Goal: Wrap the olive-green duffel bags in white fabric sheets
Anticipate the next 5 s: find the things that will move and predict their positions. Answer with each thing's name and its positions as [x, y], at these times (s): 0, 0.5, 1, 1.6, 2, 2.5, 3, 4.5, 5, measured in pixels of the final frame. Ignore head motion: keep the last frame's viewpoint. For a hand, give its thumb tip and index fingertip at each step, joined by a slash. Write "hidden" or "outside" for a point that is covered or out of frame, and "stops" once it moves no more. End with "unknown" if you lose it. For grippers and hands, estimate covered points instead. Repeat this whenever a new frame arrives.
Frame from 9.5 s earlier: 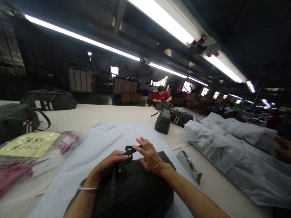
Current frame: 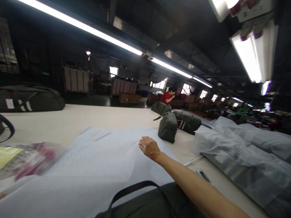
white fabric sheet: [114, 170] [116, 176] hidden hidden hidden outside outside hidden outside
right hand: [140, 146]/[138, 146] [157, 130]/[153, 131] unknown

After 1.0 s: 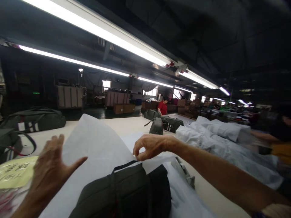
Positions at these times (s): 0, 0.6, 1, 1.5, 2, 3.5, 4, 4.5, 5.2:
white fabric sheet: [98, 160] [115, 190] [116, 187] [132, 175] [128, 187] outside [112, 212] [125, 196] [129, 207]
left hand: [85, 154]/[63, 136] [120, 203]/[126, 179] [137, 178]/[141, 175] [142, 178]/[143, 174] [146, 213]/[156, 211] unknown
right hand: [142, 159]/[138, 160] [149, 210]/[145, 212] [173, 173]/[170, 176] [168, 175]/[156, 174] [196, 208]/[196, 200] [147, 196]/[145, 175] [148, 201]/[147, 177] [146, 199]/[147, 176] [182, 172]/[180, 169]

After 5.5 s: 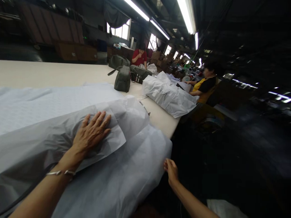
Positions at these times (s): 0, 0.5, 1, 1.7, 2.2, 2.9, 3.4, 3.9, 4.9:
white fabric sheet: [77, 148] [77, 167] [79, 177] [69, 184] [68, 189] [50, 184] [66, 158] [60, 149] [69, 166]
left hand: [107, 128]/[109, 116] [110, 132]/[112, 120] [114, 134]/[113, 122] [126, 172]/[128, 159] [129, 204]/[137, 188] [112, 127]/[110, 114] [109, 132]/[111, 115] unknown
right hand: [167, 156]/[164, 159] [153, 189]/[148, 192] [146, 196]/[146, 201] [146, 192]/[148, 194] [153, 193]/[149, 190] [143, 189]/[145, 187] [131, 152]/[129, 150] [112, 122]/[113, 123] [111, 117]/[112, 115]

